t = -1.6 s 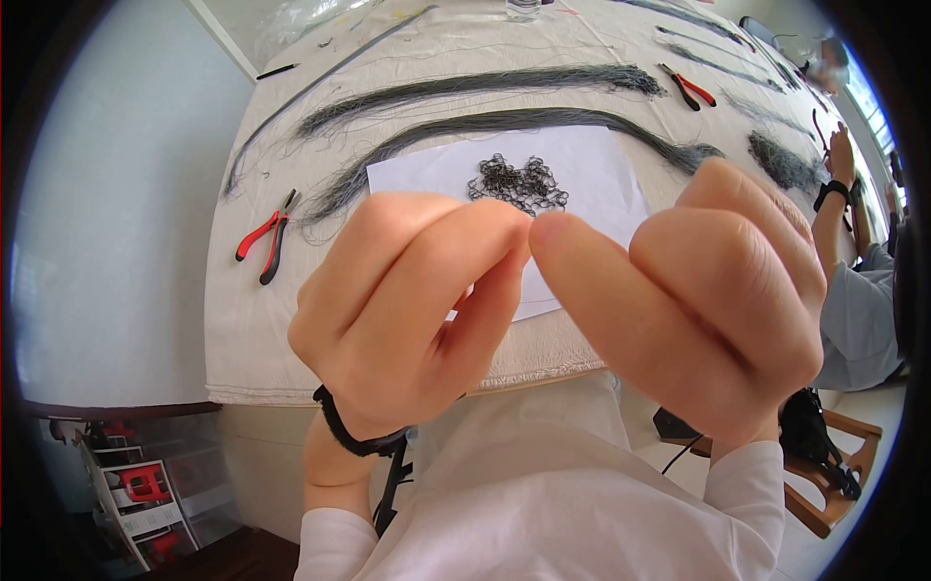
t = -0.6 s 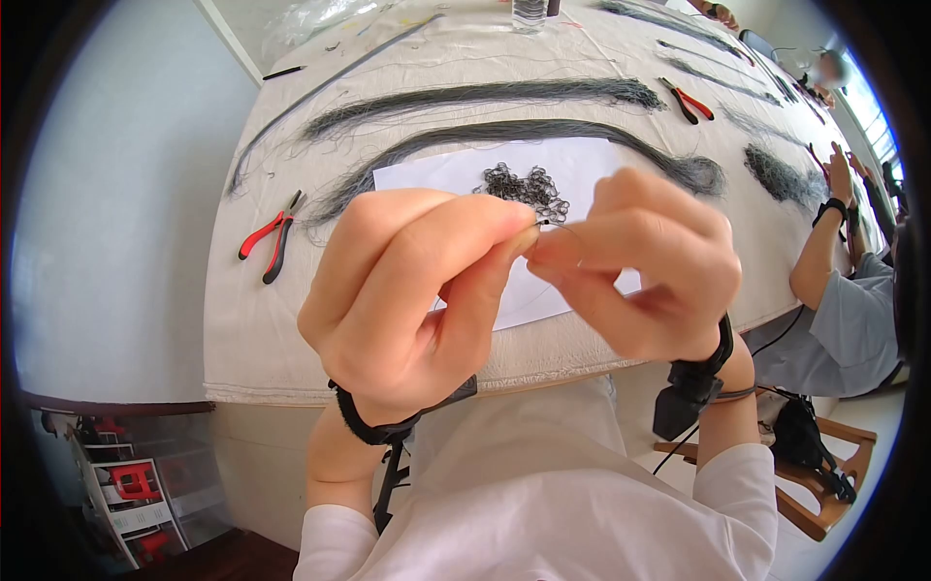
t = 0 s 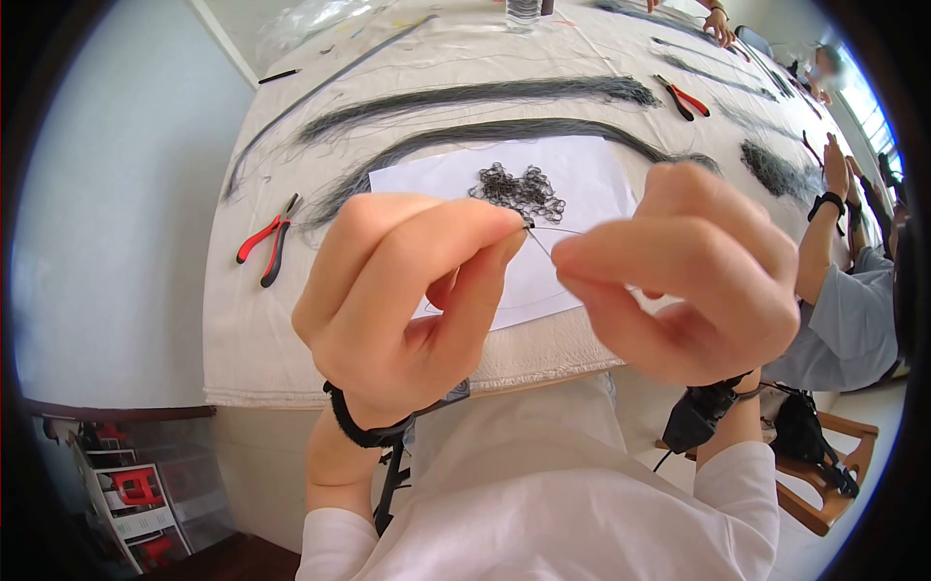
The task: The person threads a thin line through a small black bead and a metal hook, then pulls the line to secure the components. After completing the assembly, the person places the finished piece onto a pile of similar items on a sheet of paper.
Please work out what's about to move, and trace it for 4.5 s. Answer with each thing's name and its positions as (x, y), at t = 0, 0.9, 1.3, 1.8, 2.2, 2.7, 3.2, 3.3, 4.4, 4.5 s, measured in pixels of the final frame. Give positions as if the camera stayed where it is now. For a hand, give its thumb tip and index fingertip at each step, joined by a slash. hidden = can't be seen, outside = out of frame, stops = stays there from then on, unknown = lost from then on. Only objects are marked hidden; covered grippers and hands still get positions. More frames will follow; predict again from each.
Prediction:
small black metal hook: (528, 227) (520, 271) (525, 291) (533, 283) (532, 278) (530, 271) (502, 270) (503, 267) (525, 247) (525, 246)
thin gray line: (548, 250) (537, 273) (539, 266) (588, 268) (600, 263) (555, 266) (603, 212) (597, 227) (548, 243) (492, 276)
left hand: (484, 232)/(496, 219) (484, 276)/(485, 271) (499, 289)/(511, 283) (502, 284)/(512, 270) (499, 283)/(512, 269) (495, 267)/(501, 260) (475, 272)/(478, 271) (476, 272)/(481, 265) (493, 267)/(489, 253) (494, 269)/(488, 252)
right hand: (599, 243)/(588, 237) (555, 293)/(540, 267) (563, 259)/(557, 231) (569, 292)/(566, 270) (579, 288)/(569, 267) (576, 285)/(573, 257) (639, 230)/(638, 201) (631, 247)/(632, 217) (560, 262)/(536, 229) (558, 261)/(539, 226)

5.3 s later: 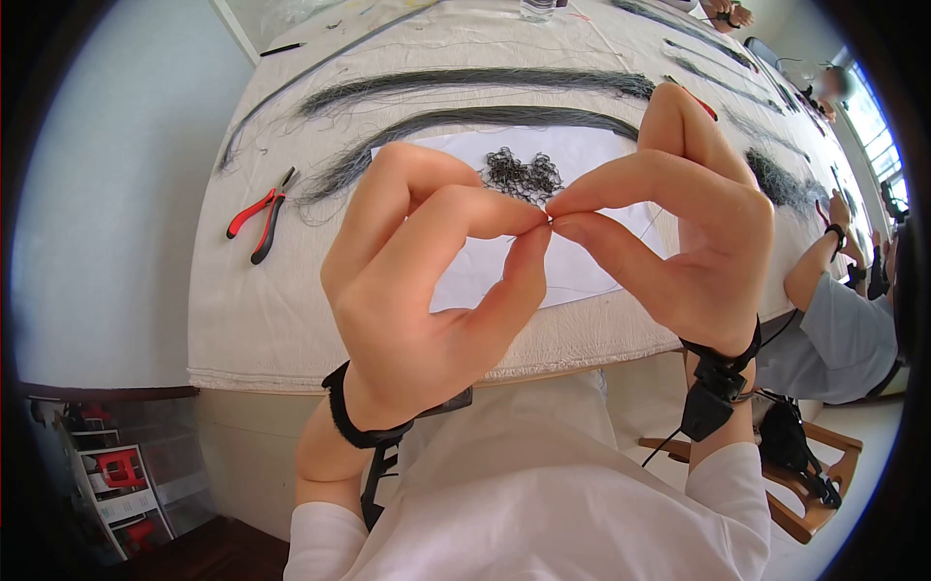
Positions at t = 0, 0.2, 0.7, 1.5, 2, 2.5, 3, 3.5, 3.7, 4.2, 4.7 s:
thin gray line: (640, 232) (642, 233) (495, 269) (551, 275) (552, 271) (552, 267) (552, 275) (554, 265) (556, 274) (561, 270) (565, 260)
left hand: (512, 243)/(512, 226) (513, 242)/(512, 226) (506, 247)/(509, 229) (508, 223)/(515, 211) (500, 226)/(509, 216) (505, 234)/(507, 218) (503, 220)/(513, 207) (511, 226)/(518, 205) (508, 223)/(515, 211) (506, 231)/(516, 215) (516, 232)/(524, 214)
right hand: (579, 239)/(584, 204) (581, 240)/(582, 202) (584, 248)/(572, 203) (589, 244)/(575, 200) (586, 240)/(572, 194) (592, 229)/(579, 198) (588, 227)/(574, 195) (594, 216)/(578, 189) (589, 218)/(573, 193) (592, 226)/(576, 191) (599, 220)/(582, 196)

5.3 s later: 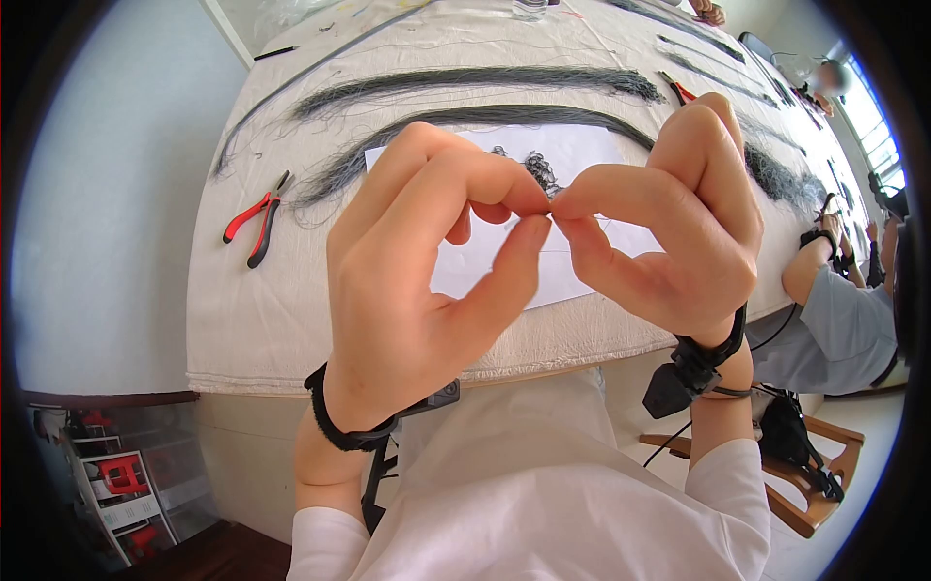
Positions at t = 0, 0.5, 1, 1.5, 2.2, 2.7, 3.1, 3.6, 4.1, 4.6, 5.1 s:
small black metal hook: (550, 214) (548, 217) (548, 219) (548, 222) (522, 233) (502, 242) (520, 284) (490, 243) (499, 239) (517, 218) (519, 221)
thin gray line: (556, 253) (554, 268) (558, 259) (583, 248) (543, 222) (525, 261) (520, 261) (511, 252) (525, 254) (523, 219) (545, 240)
left hand: (507, 228)/(515, 207) (518, 227)/(530, 207) (511, 219)/(533, 202) (495, 229)/(527, 211) (482, 231)/(473, 205) (457, 243)/(474, 227) (496, 295)/(489, 269) (449, 255)/(461, 234) (459, 240)/(476, 222) (489, 231)/(477, 208) (482, 233)/(486, 203)
right hand: (596, 214)/(585, 192) (588, 217)/(581, 201) (590, 218)/(586, 205) (605, 217)/(602, 184) (524, 253)/(525, 238) (578, 262)/(552, 256) (538, 241)/(539, 220) (540, 271)/(512, 276) (548, 308)/(505, 283) (629, 363)/(548, 241) (555, 200)/(537, 152)

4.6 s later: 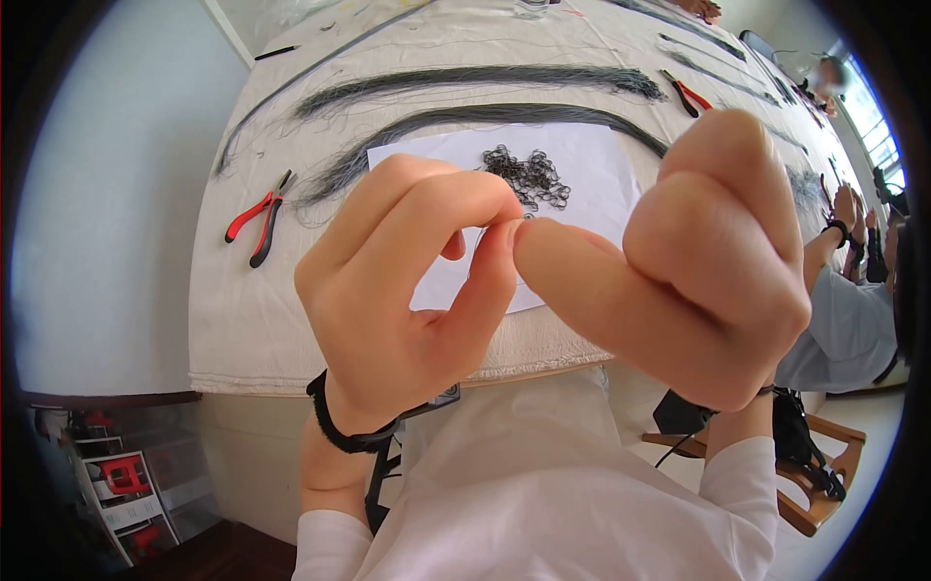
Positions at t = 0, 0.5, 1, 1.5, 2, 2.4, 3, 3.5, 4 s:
small black metal hook: (525, 216) (528, 220) (531, 227) (514, 222) (536, 252) (523, 235) (547, 266) (530, 255) (510, 244)
thin gray line: (532, 218) (554, 239) (560, 242) (508, 257) (532, 220) (538, 236) (538, 249) (533, 280) (547, 254)
left hand: (497, 229)/(485, 207) (491, 232)/(495, 202) (494, 232)/(488, 218) (474, 225)/(476, 215) (496, 249)/(493, 240) (484, 238)/(481, 227) (508, 268)/(502, 260) (489, 257)/(492, 245) (488, 243)/(480, 239)
right hand: (637, 362)/(557, 240) (564, 199)/(548, 151) (545, 180)/(530, 171) (543, 274)/(525, 283) (571, 184)/(554, 162) (537, 261)/(530, 265) (561, 219)/(545, 214) (565, 293)/(558, 291) (526, 250)/(524, 244)

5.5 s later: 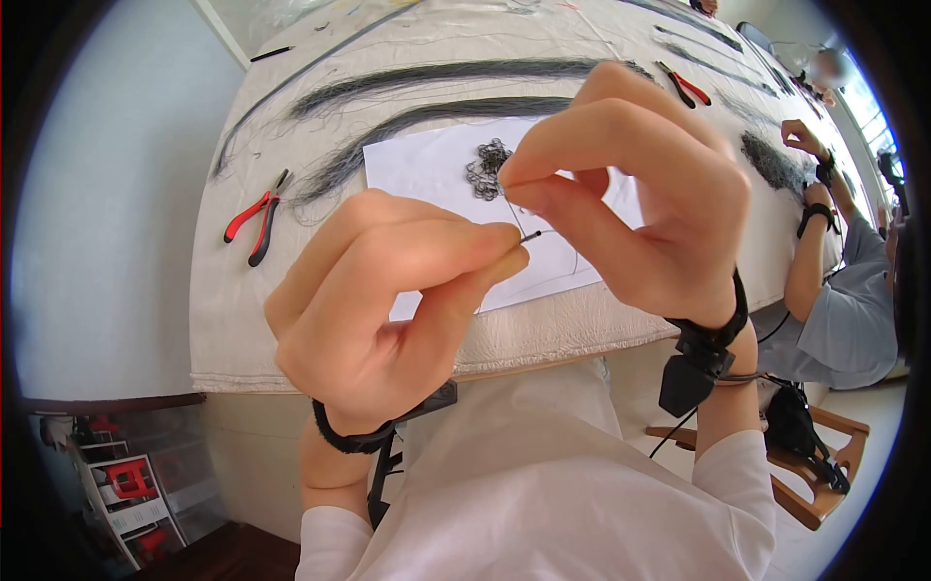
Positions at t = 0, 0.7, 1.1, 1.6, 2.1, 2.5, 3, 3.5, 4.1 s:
small black metal hook: (529, 237) (530, 234) (555, 244) (535, 230) (541, 242) (503, 247) (524, 259) (503, 288) (524, 262)
thin gray line: (515, 216) (558, 237) (537, 226) (532, 255) (535, 225) (544, 242) (487, 274) (542, 272) (578, 266)
left hand: (489, 247)/(480, 236) (483, 244)/(479, 225) (507, 245)/(494, 236) (484, 231)/(479, 220) (490, 238)/(489, 237) (460, 247)/(472, 234) (488, 260)/(495, 253) (464, 284)/(469, 272) (480, 255)/(488, 252)
right hand: (544, 175)/(531, 171) (546, 310)/(526, 261) (541, 204)/(539, 180) (572, 275)/(553, 272) (591, 202)/(558, 177) (672, 238)/(625, 143) (566, 270)/(557, 254) (610, 257)/(618, 185) (562, 239)/(554, 233)

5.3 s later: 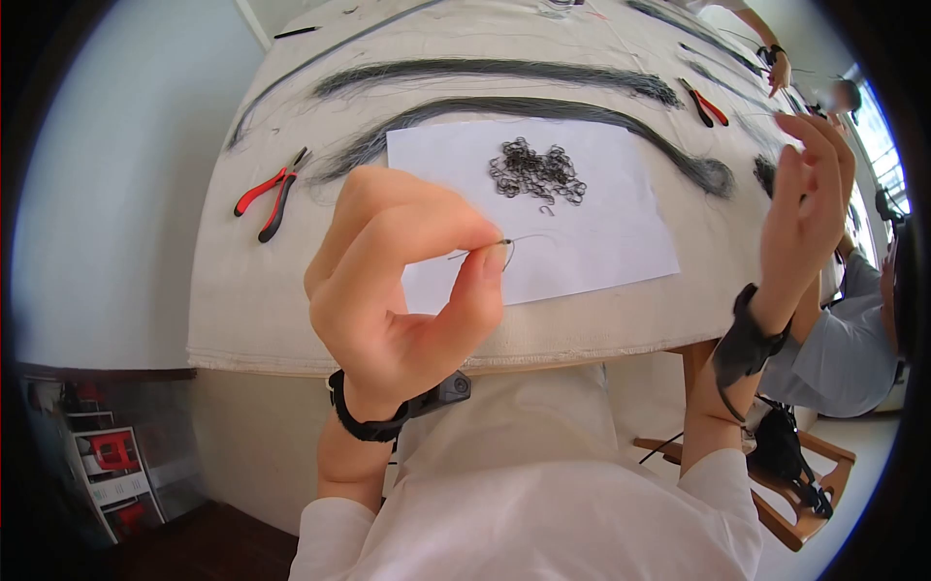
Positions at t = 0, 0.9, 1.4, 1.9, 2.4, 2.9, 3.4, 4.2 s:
small black metal hook: (503, 241) (545, 256) (555, 259) (523, 212) (550, 259) (563, 265) (567, 202) (599, 219)
thin gray line: (538, 237) (617, 223) (637, 217) (606, 206) (595, 224) (609, 230) (644, 211) (645, 277)
left hand: (477, 246)/(480, 236) (508, 249)/(521, 248) (524, 257)/(520, 249) (493, 213)/(489, 211) (524, 260)/(522, 273) (540, 266)/(535, 260) (536, 211)/(545, 227) (564, 214)/(591, 243)
right hand: (793, 148)/(785, 121) (680, 204)/(684, 198) (713, 185)/(717, 173) (763, 222)/(741, 219) (742, 146)/(725, 150) (753, 153)/(738, 153) (860, 393)/(857, 355) (614, 215)/(622, 206)

